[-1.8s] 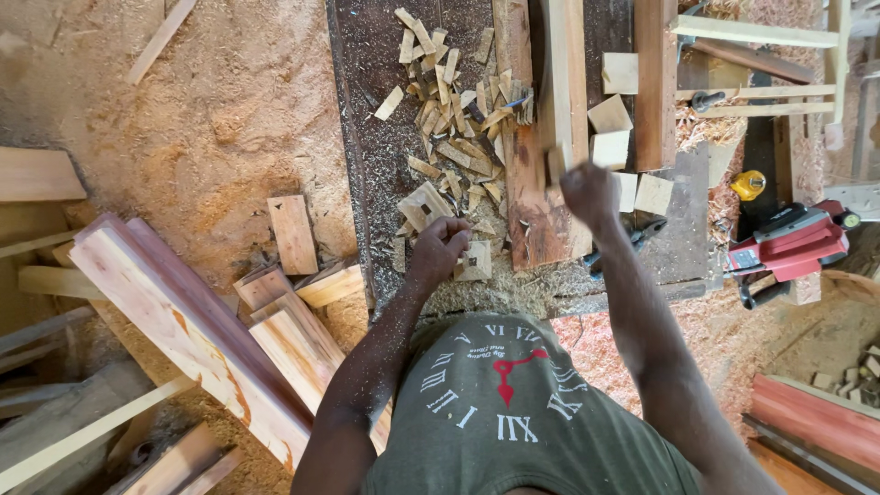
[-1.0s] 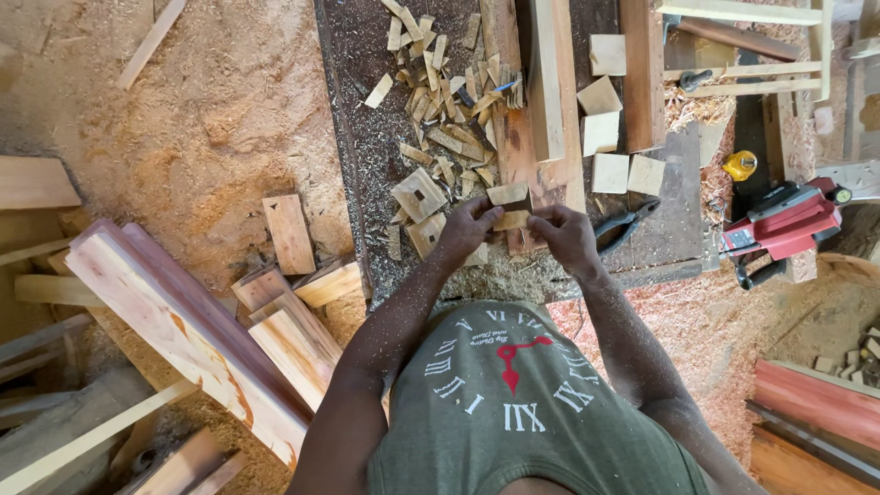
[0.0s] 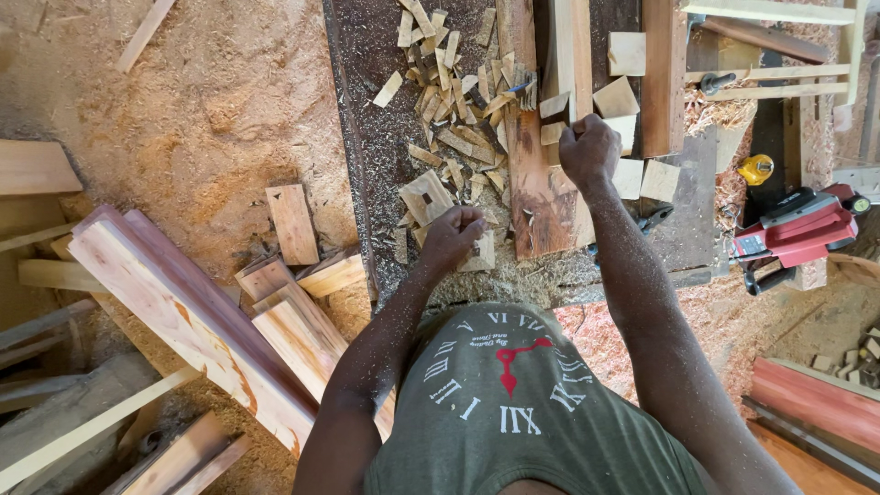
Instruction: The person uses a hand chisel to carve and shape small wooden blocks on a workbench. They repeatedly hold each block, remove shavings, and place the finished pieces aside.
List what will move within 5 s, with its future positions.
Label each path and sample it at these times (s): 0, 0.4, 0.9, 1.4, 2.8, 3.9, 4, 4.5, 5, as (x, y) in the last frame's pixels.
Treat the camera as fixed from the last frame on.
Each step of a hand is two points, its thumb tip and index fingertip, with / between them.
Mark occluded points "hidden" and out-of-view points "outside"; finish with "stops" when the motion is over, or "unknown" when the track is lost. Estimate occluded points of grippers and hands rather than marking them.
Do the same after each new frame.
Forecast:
small square wooden block: (554, 118) (556, 106) (555, 78) (556, 132) (551, 169) (554, 95) (555, 91) (557, 75) (517, 234)
left hand: (482, 223)/(480, 219) (481, 221)/(481, 217) (477, 220)/(478, 218) (475, 222)/(474, 216) (509, 220)/(507, 217) (477, 219)/(478, 218) (477, 219)/(478, 217) (473, 219)/(474, 216) (522, 261)/(509, 205)
right hand: (568, 131)/(575, 134) (570, 122)/(575, 124) (568, 92)/(574, 96) (572, 135)/(576, 142) (571, 175)/(570, 176) (573, 102)/(576, 103) (575, 97)/(575, 99) (573, 79)/(573, 79) (536, 233)/(532, 232)

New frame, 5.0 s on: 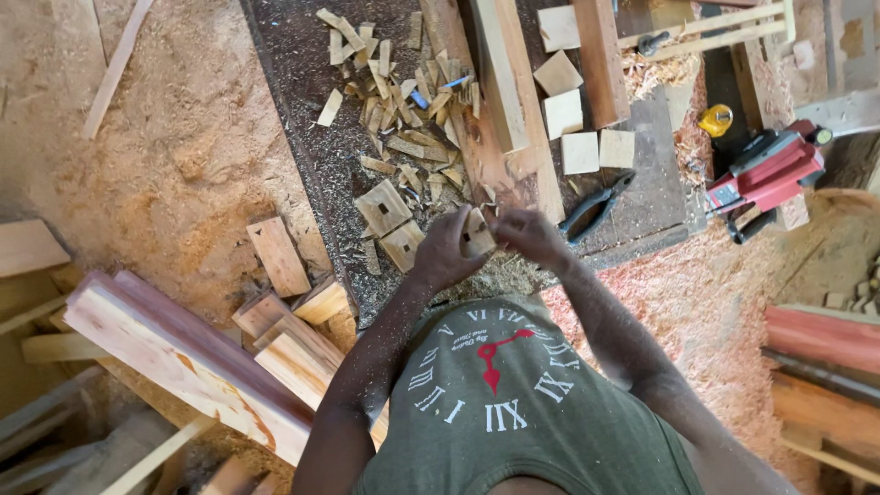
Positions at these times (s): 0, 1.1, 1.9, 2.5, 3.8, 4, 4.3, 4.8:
small square wooden block: (477, 234) (402, 228) stops
small square wooden block: (580, 153) (479, 217) (502, 139) (494, 115) (487, 73) (487, 66) (487, 55) (497, 226)
left hand: (487, 259)/(464, 208) (469, 224)/(470, 218) (458, 233)/(457, 230) (431, 226)/(429, 219) (405, 223)/(404, 217) (405, 223)/(402, 216) (404, 228)/(402, 221) (449, 243)/(434, 214)
right hand: (497, 229)/(494, 229) (501, 231)/(495, 220) (515, 142)/(522, 141) (506, 120)/(513, 119) (497, 76)/(506, 80) (497, 67)/(505, 71) (497, 57)/(503, 61) (514, 215)/(512, 212)

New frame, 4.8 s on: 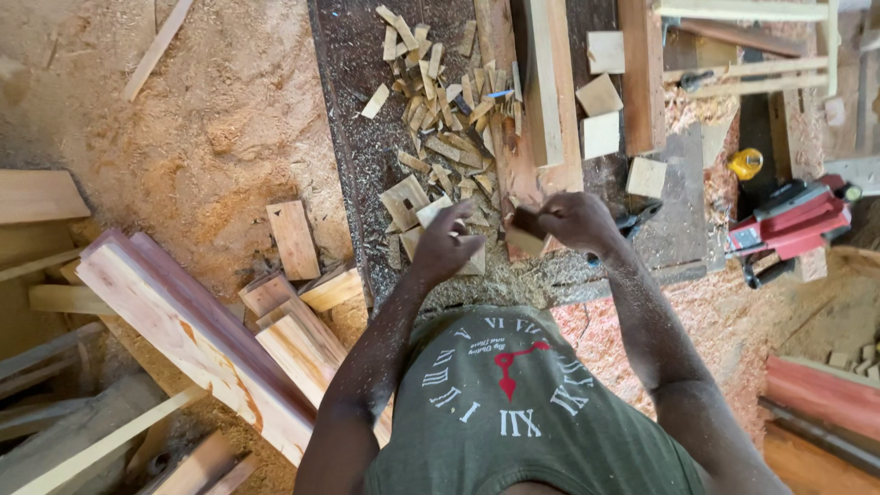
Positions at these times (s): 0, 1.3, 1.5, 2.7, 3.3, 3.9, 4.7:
small square wooden block: (527, 230) (543, 133) (541, 126) (541, 79) (541, 136) (499, 217) (540, 145)
left hand: (481, 238)/(469, 208) (482, 233)/(484, 228) (475, 229)/(475, 226) (463, 222)/(464, 219) (455, 225)/(456, 222) (484, 221)/(482, 219) (488, 227)/(488, 221)
right hand: (546, 220)/(544, 218) (557, 140)/(564, 142) (554, 134)/(562, 136) (555, 85)/(559, 88) (558, 132)/(564, 136) (523, 235)/(518, 231) (558, 152)/(564, 158)

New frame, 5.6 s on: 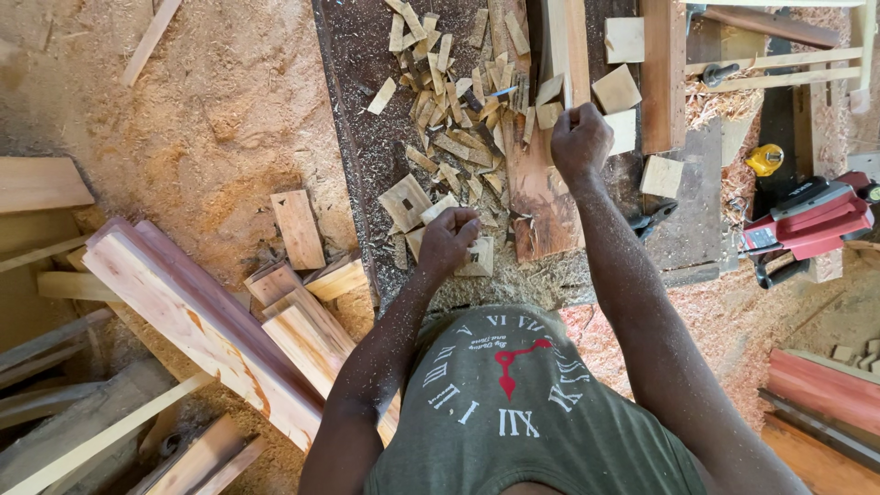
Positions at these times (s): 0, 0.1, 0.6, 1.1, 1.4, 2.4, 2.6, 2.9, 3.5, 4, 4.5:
small square wooden block: (550, 102) (549, 96) (552, 69) (536, 208) (521, 250) (549, 144) (550, 133) (548, 120) (549, 91) (550, 72) (503, 228)
left hand: (476, 224)/(475, 218) (475, 225)/(475, 218) (474, 225)/(474, 221) (484, 235)/(477, 222) (510, 242)/(508, 227) (491, 233)/(490, 228) (486, 230)/(485, 228) (480, 227)/(480, 225) (467, 224)/(467, 221) (407, 211)/(395, 189) (443, 220)/(435, 197)
right hand: (568, 111)/(571, 120) (568, 106)/(570, 115) (566, 78)/(570, 86) (557, 214)/(560, 213) (537, 236)/(531, 226) (567, 151)/(571, 151) (566, 139)/(571, 139) (567, 125)/(570, 124) (567, 95)/(568, 95) (568, 80)/(567, 80) (521, 235)/(519, 238)

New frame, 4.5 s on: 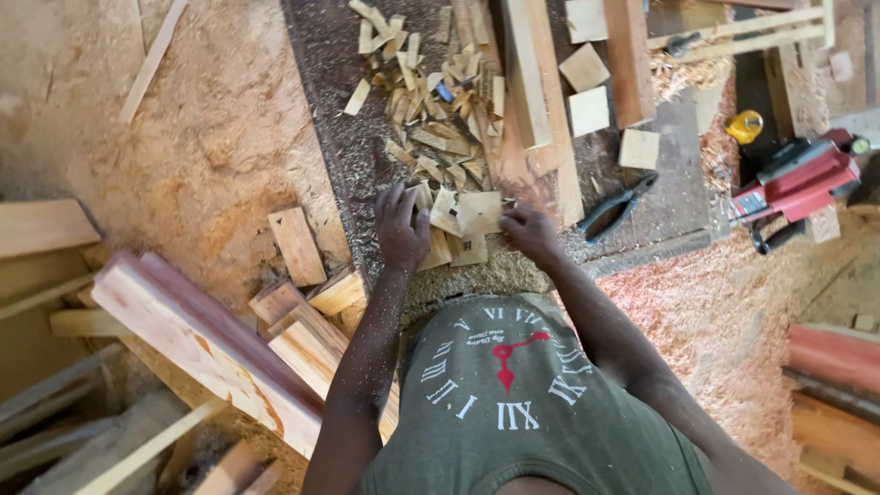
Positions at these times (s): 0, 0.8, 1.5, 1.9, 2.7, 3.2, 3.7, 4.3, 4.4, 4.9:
small square wooden block: (588, 111) (589, 107) (506, 189) (522, 138) (512, 98) (510, 80) (510, 54) (507, 201) (494, 236) (473, 209)
left hand: (423, 213)/(413, 191) (444, 217)/(413, 191) (496, 201)/(493, 189) (480, 208)/(477, 200) (454, 217)/(452, 210) (450, 217)/(449, 211) (449, 216)/(449, 213) (459, 220)/(454, 206) (487, 234)/(469, 198) (461, 203)/(464, 201)
right hand: (502, 220)/(501, 223) (591, 129)/(592, 136) (537, 203)/(532, 200) (541, 149)/(548, 152) (527, 109)/(536, 111) (525, 90)/(532, 95) (525, 66)/(529, 71) (533, 200)/(531, 198) (520, 228)/(518, 225) (500, 222)/(497, 218)

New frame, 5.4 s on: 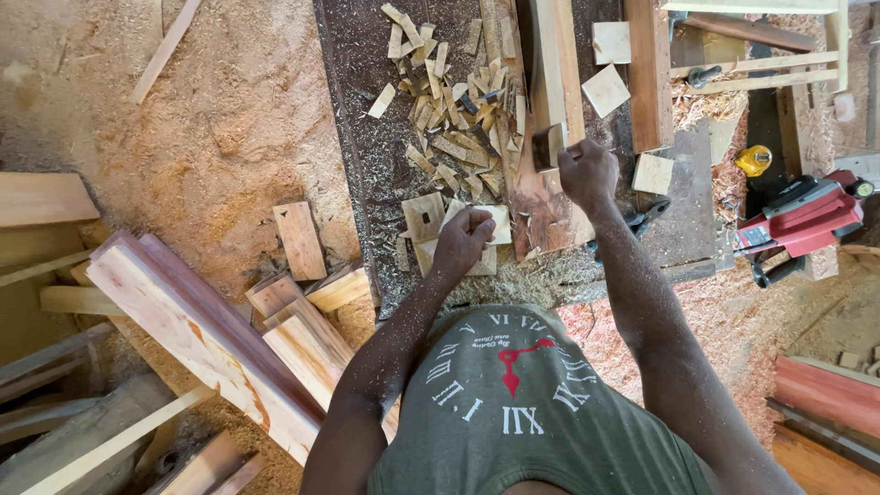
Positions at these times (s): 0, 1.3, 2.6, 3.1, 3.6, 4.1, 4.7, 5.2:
small square wooden block: (549, 147) (547, 92) (516, 242) (506, 202) (548, 140) (547, 116) (547, 88) (547, 68)
left hand: (491, 222)/(490, 219) (473, 217)/(473, 216) (510, 244)/(508, 234) (498, 211)/(497, 206) (493, 228)/(491, 224) (480, 218)/(478, 214) (479, 218)/(477, 215) (474, 221)/(473, 221)
right hand: (565, 153)/(570, 156) (560, 98)/(563, 103) (539, 227)/(534, 223) (537, 220)/(533, 221) (564, 153)/(569, 160) (561, 131)/(565, 137) (561, 99)/(565, 108) (560, 79)/(563, 81)

